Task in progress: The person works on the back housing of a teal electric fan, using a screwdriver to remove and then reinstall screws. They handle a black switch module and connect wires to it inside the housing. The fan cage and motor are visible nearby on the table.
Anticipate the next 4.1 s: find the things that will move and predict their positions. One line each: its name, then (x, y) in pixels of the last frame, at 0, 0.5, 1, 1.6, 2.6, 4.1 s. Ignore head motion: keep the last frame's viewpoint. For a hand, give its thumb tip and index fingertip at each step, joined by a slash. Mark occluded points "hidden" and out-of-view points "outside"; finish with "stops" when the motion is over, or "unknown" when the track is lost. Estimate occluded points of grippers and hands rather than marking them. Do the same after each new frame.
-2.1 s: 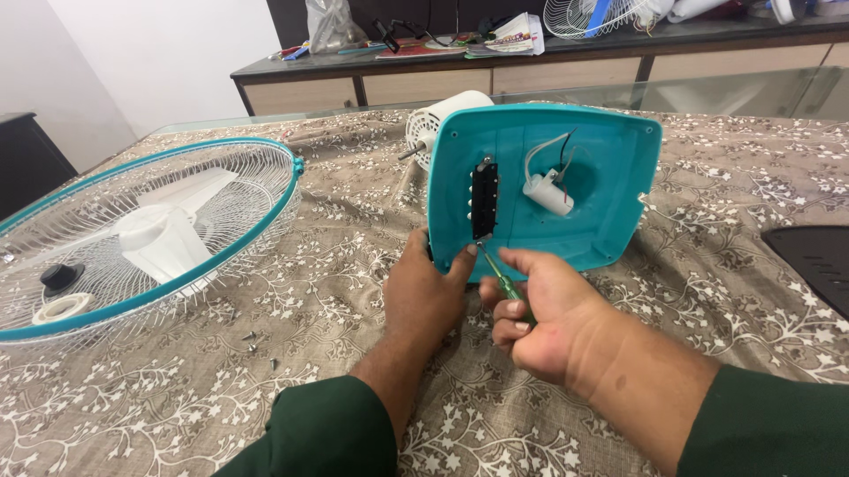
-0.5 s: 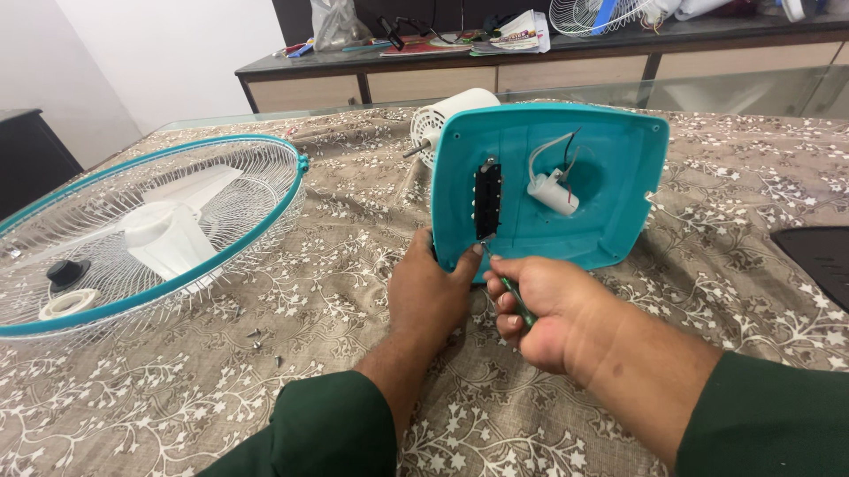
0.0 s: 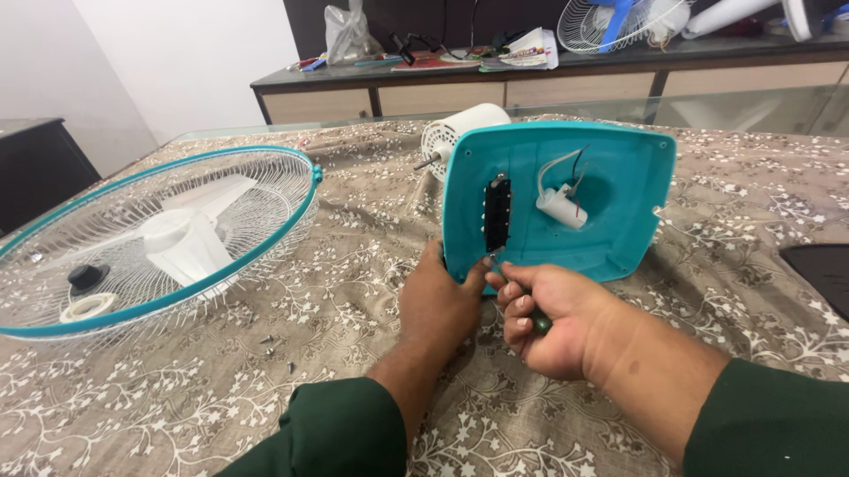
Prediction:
green-handled screwdriver: (521, 294) (555, 326) (523, 354) (344, 335) (354, 325) (354, 325)
left hand: (485, 261)/(458, 257) (463, 265)/(416, 216) (504, 357)/(504, 342) (333, 341)/(326, 312) (579, 239)/(593, 250) (550, 226)/(551, 241)
right hand: (505, 268)/(497, 279) (542, 303)/(519, 303) (522, 358)/(525, 340) (548, 288)/(550, 290) (594, 206)/(594, 202) (558, 225)/(548, 213)

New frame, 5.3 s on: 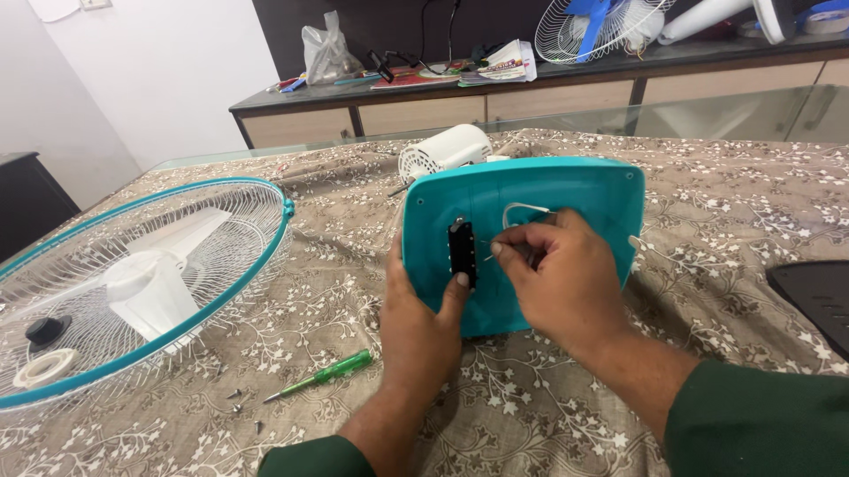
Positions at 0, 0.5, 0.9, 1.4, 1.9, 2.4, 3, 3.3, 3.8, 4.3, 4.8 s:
wire bundle with white capacitor: (520, 220) (522, 224) (534, 235) (534, 235) (540, 242) (543, 238) (534, 254) (527, 250) (528, 250) (525, 252) (532, 253)
left hand: (462, 279)/(395, 234) (470, 284)/(402, 233) (471, 284)/(415, 240) (473, 290)/(423, 252) (481, 297)/(436, 266) (463, 300)/(428, 288) (455, 311)/(419, 303) (453, 309)/(417, 298) (427, 313)/(378, 273) (494, 286)/(475, 277) (498, 308)/(488, 304)
right hand: (495, 249)/(501, 242) (487, 248)/(495, 242) (522, 277)/(516, 263) (644, 216)/(638, 202) (560, 221)/(570, 236) (557, 210)/(562, 230) (552, 242)/(542, 266) (552, 260)/(540, 278) (536, 270)/(525, 274) (530, 270)/(518, 278) (518, 342)/(509, 318)

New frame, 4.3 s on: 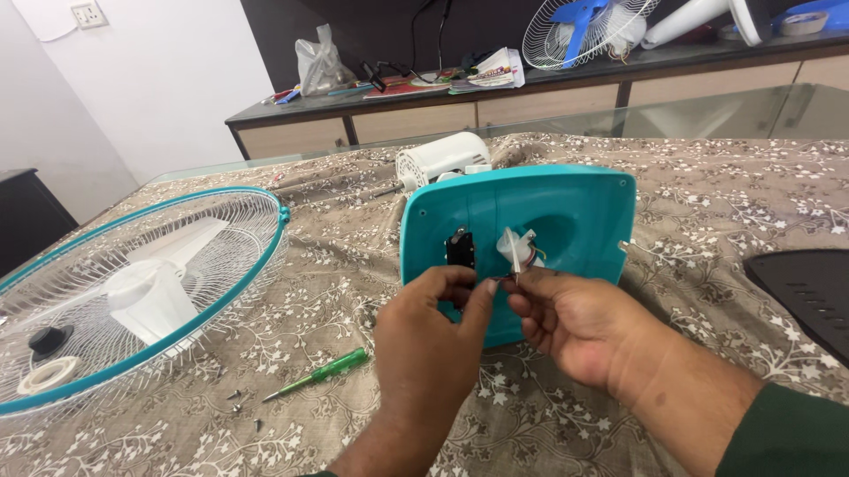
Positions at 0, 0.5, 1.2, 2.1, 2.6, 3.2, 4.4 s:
left hand: (489, 285)/(471, 278) (494, 307)/(484, 303) (490, 281)/(483, 284) (454, 303)/(398, 262) (457, 312)/(405, 275) (503, 291)/(496, 294) (508, 285)/(500, 292)
right hand: (525, 271)/(513, 278) (514, 339)/(505, 316) (514, 290)/(507, 269) (496, 267)/(511, 267) (499, 273)/(505, 276) (517, 297)/(518, 287) (521, 292)/(523, 280)

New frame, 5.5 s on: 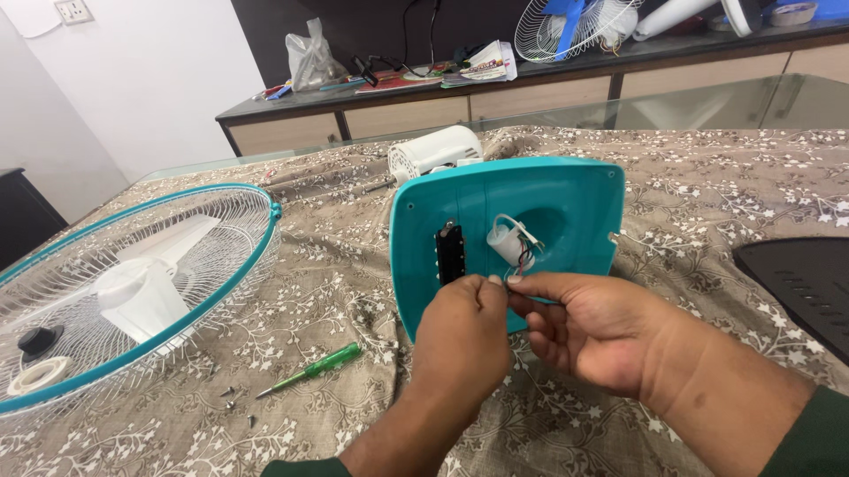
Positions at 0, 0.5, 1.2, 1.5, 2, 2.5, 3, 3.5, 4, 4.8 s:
wire bundle with white capacitor: (511, 244) (512, 243) (509, 243) (511, 246) (513, 246) (509, 245) (513, 243) (507, 234) (502, 228) (510, 218)
left hand: (495, 278)/(503, 310) (507, 291)/(483, 283) (500, 280)/(506, 301) (497, 282)/(509, 306) (509, 277)/(505, 294) (493, 301)/(498, 316) (509, 294)/(504, 288) (501, 290)/(492, 286) (489, 281)/(481, 278) (431, 287)/(372, 251)
right hand: (520, 282)/(517, 291) (527, 275)/(527, 288) (522, 275)/(533, 292) (523, 275)/(529, 295) (525, 273)/(532, 290) (517, 273)/(526, 291) (523, 270)/(532, 290) (525, 283)/(517, 259) (501, 281)/(493, 264) (480, 250)/(490, 250)

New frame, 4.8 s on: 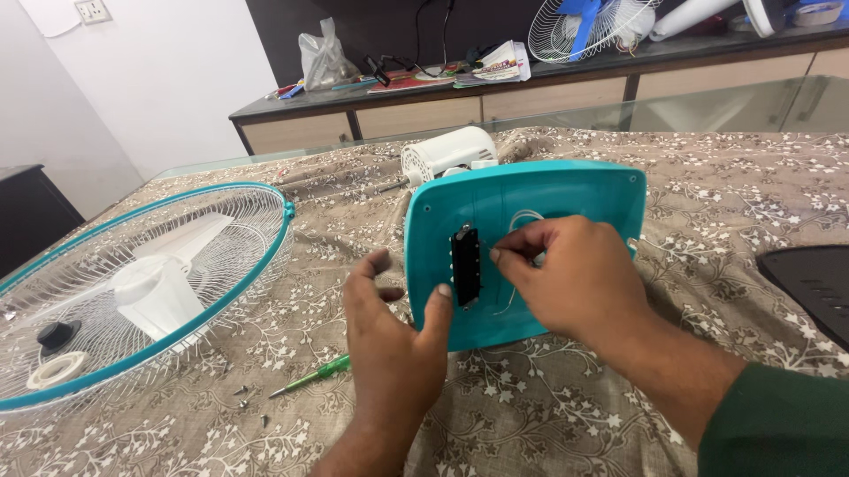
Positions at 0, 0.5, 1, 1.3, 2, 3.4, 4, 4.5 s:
wire bundle with white capacitor: (523, 223) (518, 212) (517, 210) (518, 211) (517, 210) (491, 296) (491, 290) (484, 270)
left hand: (441, 291)/(382, 254) (455, 313)/(404, 271) stops
right hand: (492, 254)/(501, 254) (492, 250)/(497, 257) (493, 247)/(502, 254) (493, 249)/(500, 257) (491, 247)/(498, 254) (476, 251)/(474, 226) (478, 248)/(485, 239) (480, 247)/(489, 234)

